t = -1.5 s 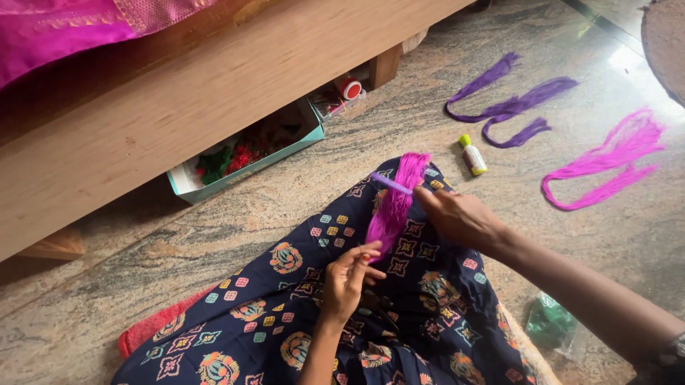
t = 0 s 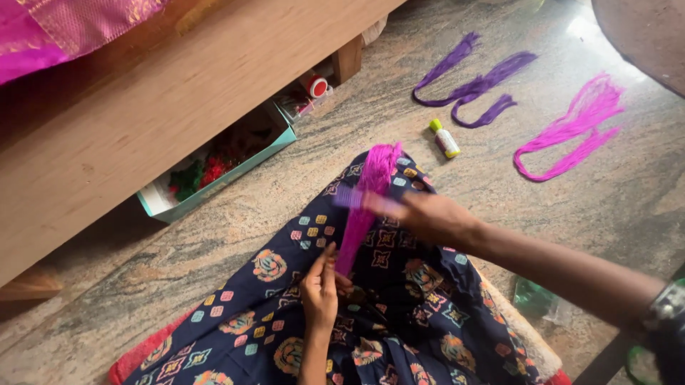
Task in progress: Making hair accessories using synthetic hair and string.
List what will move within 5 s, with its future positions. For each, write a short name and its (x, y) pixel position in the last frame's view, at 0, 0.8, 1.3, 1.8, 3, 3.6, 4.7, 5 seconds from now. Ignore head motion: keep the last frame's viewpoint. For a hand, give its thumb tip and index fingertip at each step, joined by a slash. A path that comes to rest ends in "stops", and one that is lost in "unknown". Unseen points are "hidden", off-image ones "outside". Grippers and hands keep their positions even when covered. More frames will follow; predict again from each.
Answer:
purple plastic comb: (375, 203) (390, 214) (389, 159) (388, 166) (401, 159) (395, 166) (394, 188) (407, 162)
left hand: (331, 260)/(338, 246) (320, 269)/(323, 260) (325, 271)/(327, 261) (328, 272)/(329, 264) (333, 272)/(334, 267) (324, 271)/(325, 260) (326, 270)/(325, 263) (331, 271)/(331, 268)
right hand: (409, 201)/(377, 188) (434, 202)/(414, 198) (408, 195)/(381, 166) (410, 190)/(380, 164) (417, 184)/(400, 154) (410, 196)/(402, 174) (417, 196)/(406, 189) (422, 182)/(418, 174)

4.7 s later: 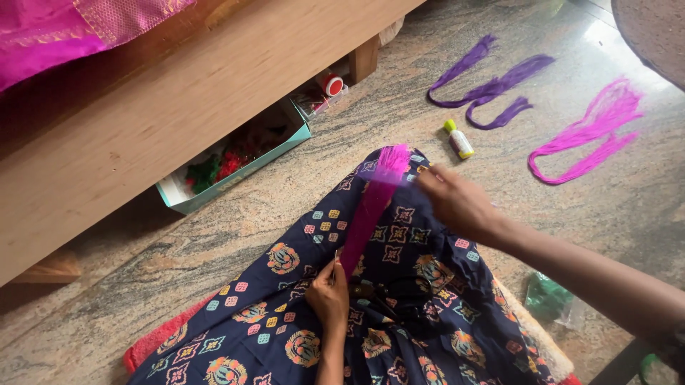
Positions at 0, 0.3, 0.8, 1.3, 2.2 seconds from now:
purple plastic comb: (407, 183) (420, 158) (393, 194) (401, 199) (402, 167)
right hand: (430, 192)/(419, 185) (435, 178)/(431, 171) (414, 203)/(399, 188) (418, 204)/(401, 198) (424, 171)/(410, 161)

